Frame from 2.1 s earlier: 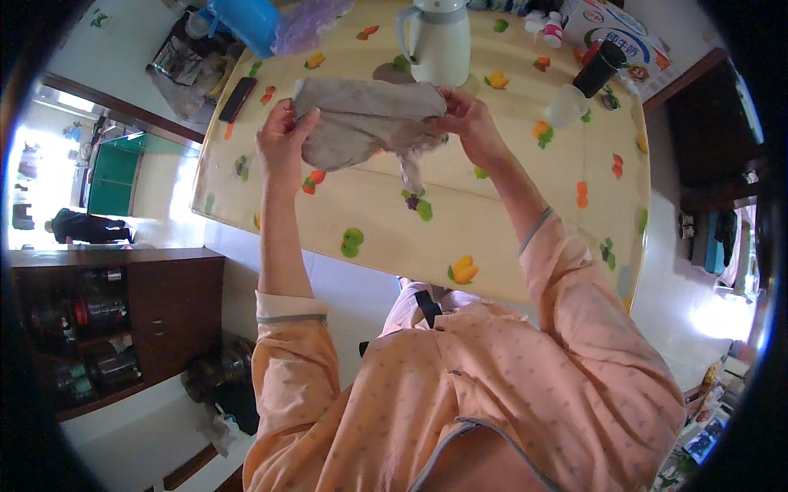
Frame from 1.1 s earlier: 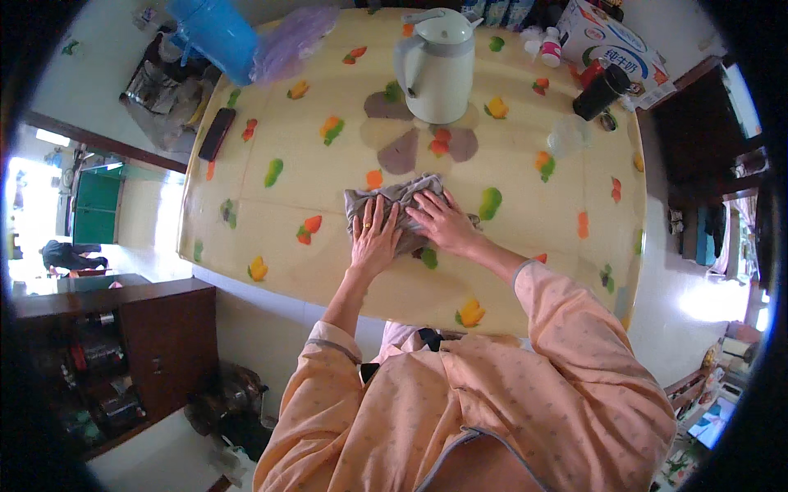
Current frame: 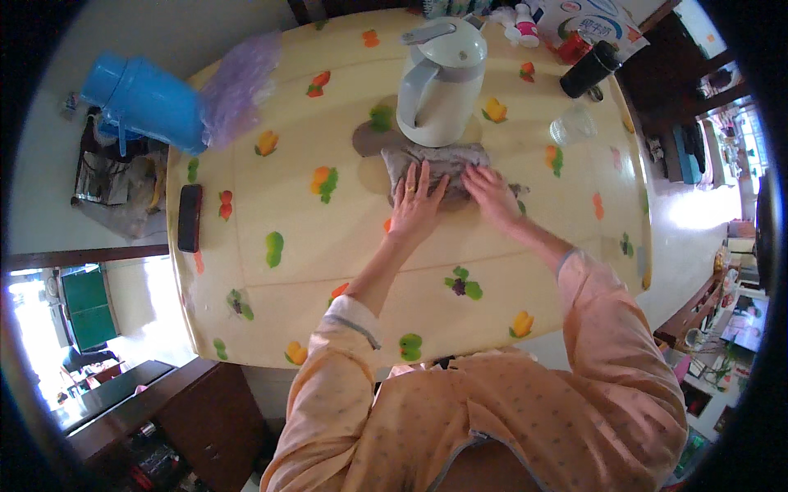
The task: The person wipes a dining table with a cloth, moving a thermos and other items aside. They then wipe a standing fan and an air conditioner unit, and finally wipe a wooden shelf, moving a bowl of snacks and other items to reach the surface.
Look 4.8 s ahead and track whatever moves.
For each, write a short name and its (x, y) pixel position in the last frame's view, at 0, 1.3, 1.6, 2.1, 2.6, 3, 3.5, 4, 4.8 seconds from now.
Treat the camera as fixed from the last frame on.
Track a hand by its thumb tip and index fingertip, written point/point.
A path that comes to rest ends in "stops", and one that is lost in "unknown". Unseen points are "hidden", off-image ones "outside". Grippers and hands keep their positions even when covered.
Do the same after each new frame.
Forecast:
grey cloth: (437, 169) (512, 256) (507, 250) (449, 268) (231, 298) (316, 318) (490, 166) (599, 185) (473, 308)
left hand: (438, 205)/(444, 178) (498, 283)/(499, 262) (485, 300)/(483, 285) (367, 328)/(364, 318) (232, 358)/(217, 352) (304, 354)/(298, 344) (451, 309)/(457, 293) (537, 261)/(542, 245) (440, 330)/(436, 314)
right hand: (475, 196)/(465, 176) (527, 298)/(516, 276) (515, 295)/(501, 267) (463, 288)/(435, 282) (232, 319)/(217, 312) (329, 350)/(311, 340) (492, 180)/(495, 157) (600, 203)/(605, 186) (464, 336)/(457, 318)

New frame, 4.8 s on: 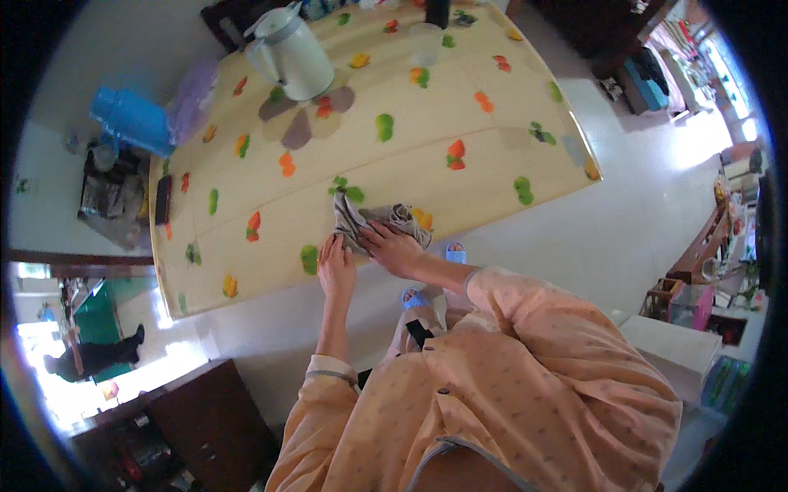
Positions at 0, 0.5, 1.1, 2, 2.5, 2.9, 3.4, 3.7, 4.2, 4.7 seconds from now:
grey cloth: (377, 225) (453, 184) (476, 92) (468, 147) (494, 66) (486, 38) (545, 102) (552, 157) (457, 133) (413, 131)
left hand: (346, 249)/(337, 232) (433, 180)/(427, 177) (453, 94)/(458, 75) (459, 208)/(460, 175) (494, 92)/(494, 70) (493, 61)/(490, 48) (534, 135)/(540, 126) (532, 195)/(540, 184) (444, 182)/(447, 169) (416, 180)/(414, 166)
right hand: (375, 255)/(363, 236) (461, 186)/(460, 152) (506, 119)/(491, 98) (469, 190)/(464, 159) (501, 83)/(495, 67) (497, 50)/(490, 37) (551, 130)/(546, 110) (549, 190)/(548, 165) (461, 170)/(446, 140) (421, 166)/(405, 138)

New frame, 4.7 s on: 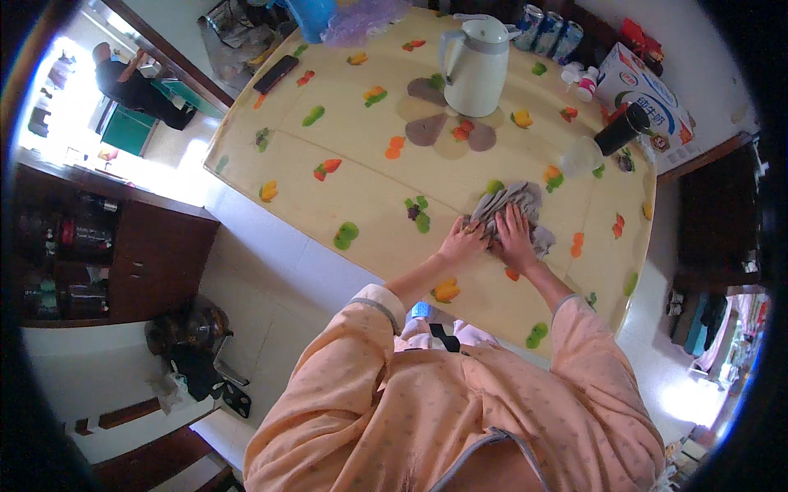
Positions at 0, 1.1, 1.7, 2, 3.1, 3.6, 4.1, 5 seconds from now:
grey cloth: (510, 213) (481, 235) (479, 241) (481, 241) (482, 195) (510, 143) (506, 135) (452, 139)
left hand: (476, 251)/(485, 239) (447, 279)/(456, 268) (449, 284)/(454, 275) (446, 284)/(455, 272) (453, 233)/(464, 211) (485, 161)/(491, 145) (480, 155)/(487, 143) (431, 162)/(439, 144)
right hand: (490, 243)/(499, 212) (464, 270)/(472, 238) unknown

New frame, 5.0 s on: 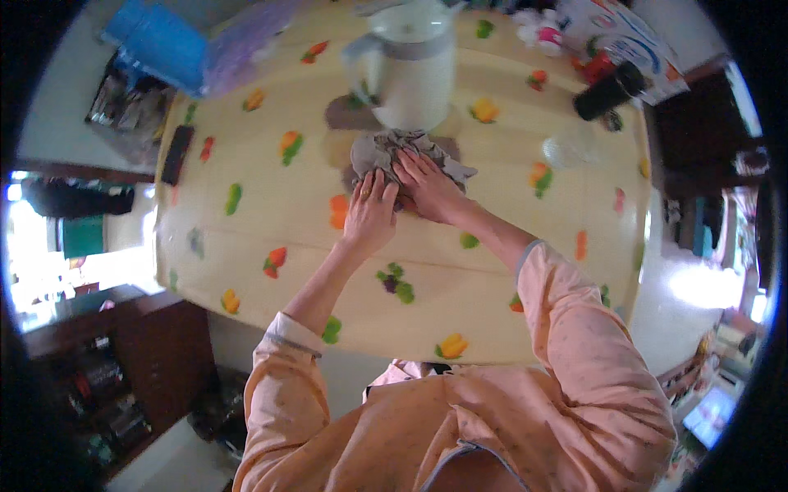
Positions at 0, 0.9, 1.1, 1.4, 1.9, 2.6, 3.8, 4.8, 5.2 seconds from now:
grey cloth: (404, 162) (545, 239) (544, 236) (546, 137) (568, 152) (626, 131) (546, 106) (590, 199) (591, 201)
clear glass cup: (570, 148) (568, 140) (559, 129) (494, 101) (483, 112) (494, 115) stops
left hand: (388, 202)/(391, 176) (568, 164)/(579, 115) (560, 149)/(564, 99) (505, 117)/(496, 66) (491, 126)/(475, 74) (594, 194)/(604, 169) (569, 149)/(576, 130) (594, 132)/(583, 98) (606, 105)/(583, 66)
right hand: (401, 196)/(397, 160) (510, 279)/(524, 236) (510, 265)/(521, 227) (518, 148)/(524, 122) (548, 165)/(554, 141) (618, 132)/(622, 121) (522, 117)/(533, 93) (568, 217)/(578, 191) (570, 219)/(579, 195)

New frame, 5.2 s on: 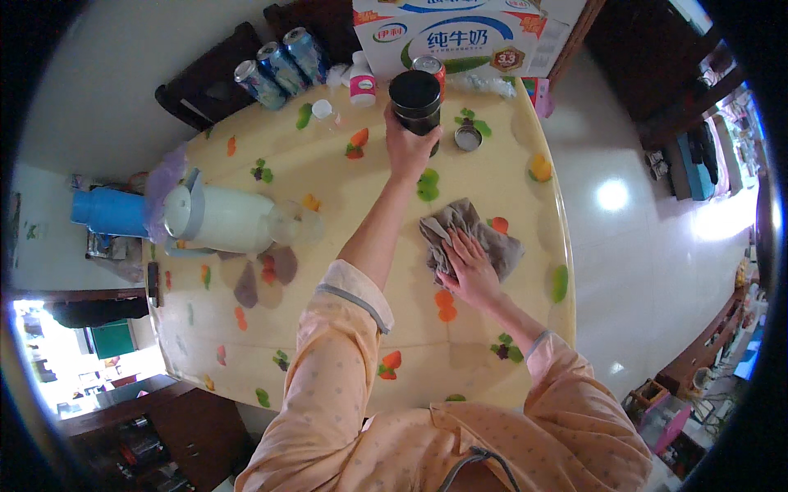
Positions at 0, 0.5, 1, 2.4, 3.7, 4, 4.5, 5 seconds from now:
grey cloth: (468, 244) (469, 242) (467, 243) (500, 157) (552, 274) (540, 299) (535, 314) (405, 367)
black thermos: (416, 108) (356, 121) (361, 128) stops
small clear plastic packet: (485, 85) (485, 85) (485, 85) (493, 84) (483, 112) stops
left hand: (440, 129)/(396, 100) (383, 126)/(337, 115) (410, 167)/(371, 148) (475, 109)/(474, 88) (513, 296)/(529, 275) (511, 321)/(519, 304) (507, 336)/(511, 327) (374, 389)/(378, 382)
right hand: (442, 274)/(448, 243) (442, 274)/(448, 242) (441, 275)/(446, 242) (473, 170)/(474, 145) (531, 296)/(541, 270) (520, 328)/(527, 297) (513, 342)/(518, 316) (387, 393)/(379, 375)

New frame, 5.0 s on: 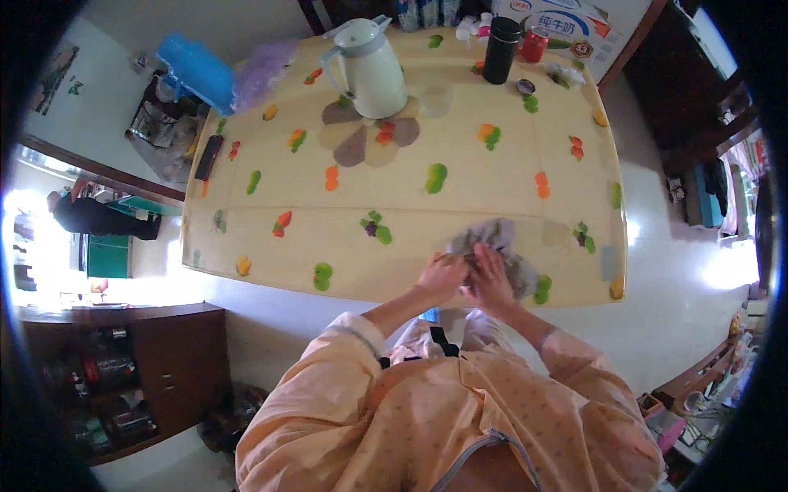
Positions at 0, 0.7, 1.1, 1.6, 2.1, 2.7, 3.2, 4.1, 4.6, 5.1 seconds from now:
grey cloth: (492, 253) (526, 263) (591, 260) (572, 271) (458, 270) (533, 275) (600, 266) (595, 198) (581, 230) (581, 249)
left hand: (455, 280)/(460, 272) (496, 294)/(509, 274) (568, 289)/(578, 271) (548, 291)/(553, 283) (421, 292)/(427, 281) (474, 290)/(483, 276) (565, 310)/(572, 296) (579, 244)/(581, 232) (568, 247)/(568, 235) (562, 263)/(562, 251)
right hand: (465, 288)/(465, 262) (512, 296)/(518, 270) (580, 287)/(585, 265) (552, 294)/(557, 273) (436, 300)/(432, 274) (520, 295)/(526, 278) (582, 278)/(596, 262) (583, 210)/(590, 192) (567, 249)/(571, 227) (566, 273)/(569, 251)

